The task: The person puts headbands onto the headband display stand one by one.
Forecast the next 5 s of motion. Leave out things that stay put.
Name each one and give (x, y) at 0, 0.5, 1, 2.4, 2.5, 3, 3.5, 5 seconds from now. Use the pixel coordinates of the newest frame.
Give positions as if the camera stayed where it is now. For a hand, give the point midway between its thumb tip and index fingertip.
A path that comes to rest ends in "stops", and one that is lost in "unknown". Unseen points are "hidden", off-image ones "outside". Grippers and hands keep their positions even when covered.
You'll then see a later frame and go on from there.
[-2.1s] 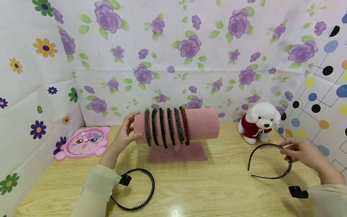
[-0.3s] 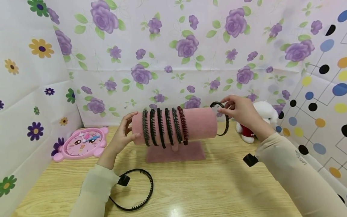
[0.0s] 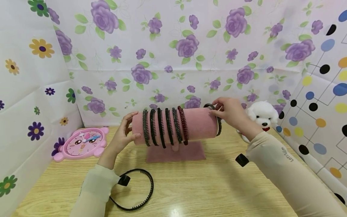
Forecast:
gray beaded headband: (217, 119) (215, 120) (215, 120) (214, 121) (214, 120) (214, 121) (214, 122) (201, 124)
right hand: (208, 109) (206, 111) (209, 114) (208, 110) (208, 110) (207, 111) (206, 116) (194, 121)

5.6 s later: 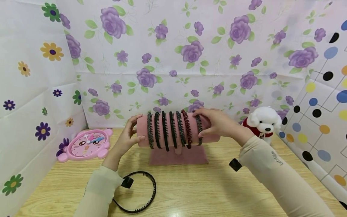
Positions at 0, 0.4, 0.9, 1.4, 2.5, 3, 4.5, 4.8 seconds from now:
black toothed headband: (135, 192) (135, 192) (135, 192) (135, 192) (135, 192) (135, 192) (140, 195) (142, 195)
right hand: (192, 125) (190, 125) (189, 125) (191, 124) (157, 159) (149, 173) (154, 178) (156, 178)

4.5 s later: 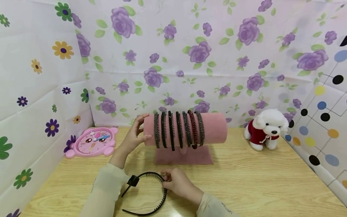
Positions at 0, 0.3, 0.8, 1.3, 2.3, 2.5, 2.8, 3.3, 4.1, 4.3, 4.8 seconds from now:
black toothed headband: (145, 193) (147, 194) (152, 189) (163, 184) (199, 174) (207, 174) (220, 173) (236, 164) (238, 134) (236, 128) (229, 125)
right hand: (159, 177) (161, 177) (163, 172) (170, 168) (203, 158) (211, 158) (222, 156) (236, 148) (238, 124) (235, 119) (224, 116)

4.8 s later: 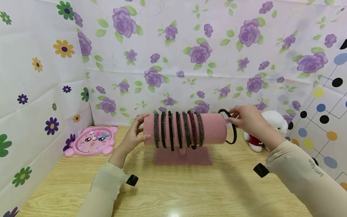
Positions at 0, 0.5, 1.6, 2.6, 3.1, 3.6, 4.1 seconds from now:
black toothed headband: (229, 126) (224, 127) (223, 128) (219, 128) (214, 128) (210, 128) hidden
right hand: (224, 117) (217, 118) (216, 123) (212, 123) (207, 123) (204, 122) unknown

